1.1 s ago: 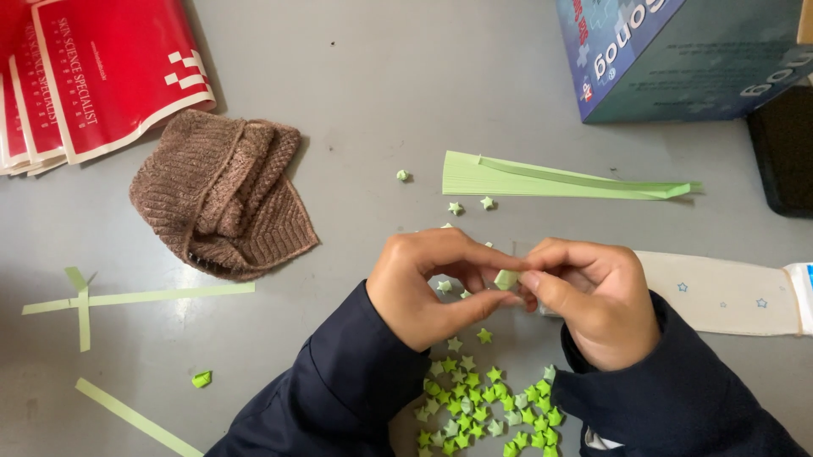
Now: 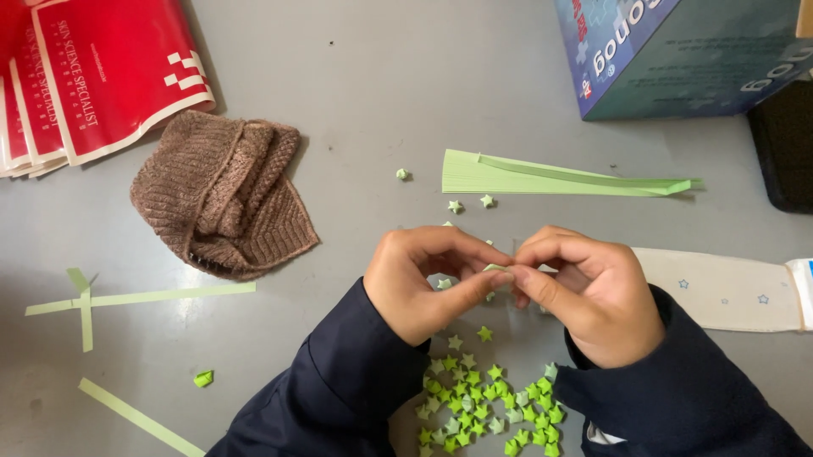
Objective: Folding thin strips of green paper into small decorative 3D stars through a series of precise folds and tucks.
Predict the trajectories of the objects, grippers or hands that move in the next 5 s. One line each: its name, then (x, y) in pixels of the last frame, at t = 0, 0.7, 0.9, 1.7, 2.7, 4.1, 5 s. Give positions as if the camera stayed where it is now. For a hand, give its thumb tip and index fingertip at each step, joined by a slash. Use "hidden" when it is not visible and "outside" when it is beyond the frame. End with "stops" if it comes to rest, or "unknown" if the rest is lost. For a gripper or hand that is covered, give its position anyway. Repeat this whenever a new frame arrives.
pale green folded paper star: (498, 269) (502, 269) (506, 271) (497, 247) (521, 260) (521, 270) (532, 279)
left hand: (507, 277)/(507, 266) (507, 278)/(505, 264) (507, 276)/(513, 269) (495, 248)/(497, 238) (503, 257)/(502, 246) (492, 259)/(500, 267) (502, 272)/(510, 280)
right hand: (517, 271)/(512, 282) (519, 270)/(517, 281) (524, 271)/(522, 282) (519, 277)/(516, 255) (522, 269)/(530, 242) (515, 282)/(521, 253) (525, 301)/(530, 269)

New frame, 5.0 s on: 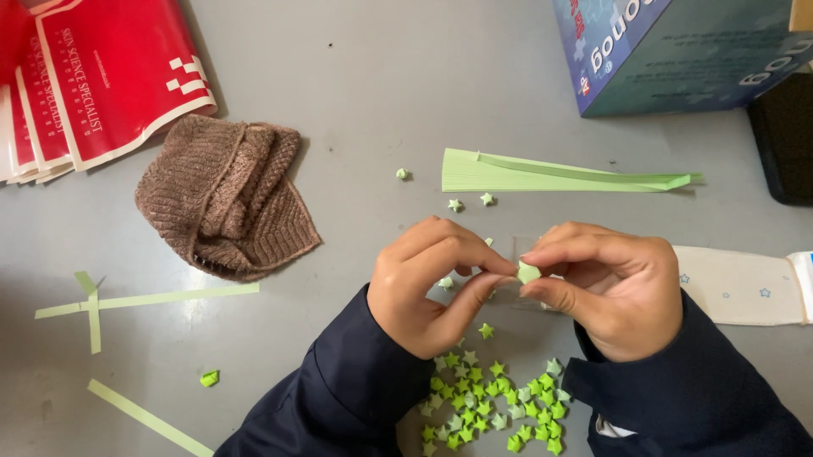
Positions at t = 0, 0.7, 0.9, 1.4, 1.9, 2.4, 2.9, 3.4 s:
pale green folded paper star: (527, 272) (521, 275) (523, 281) (528, 275) (523, 275) (536, 275) (528, 281) (530, 288)
left hand: (497, 265)/(506, 273) (491, 270)/(498, 271) (495, 271)/(499, 279) (504, 274)/(508, 275) (499, 272)/(501, 274) (503, 273)/(499, 277) (511, 281)/(513, 280) (513, 283)/(506, 286)
right hand: (522, 295)/(527, 263) (511, 295)/(518, 269) (528, 300)/(519, 267) (524, 297)/(528, 269) (518, 300)/(522, 271) (524, 303)/(537, 269) (515, 309)/(530, 277) (514, 315)/(531, 286)

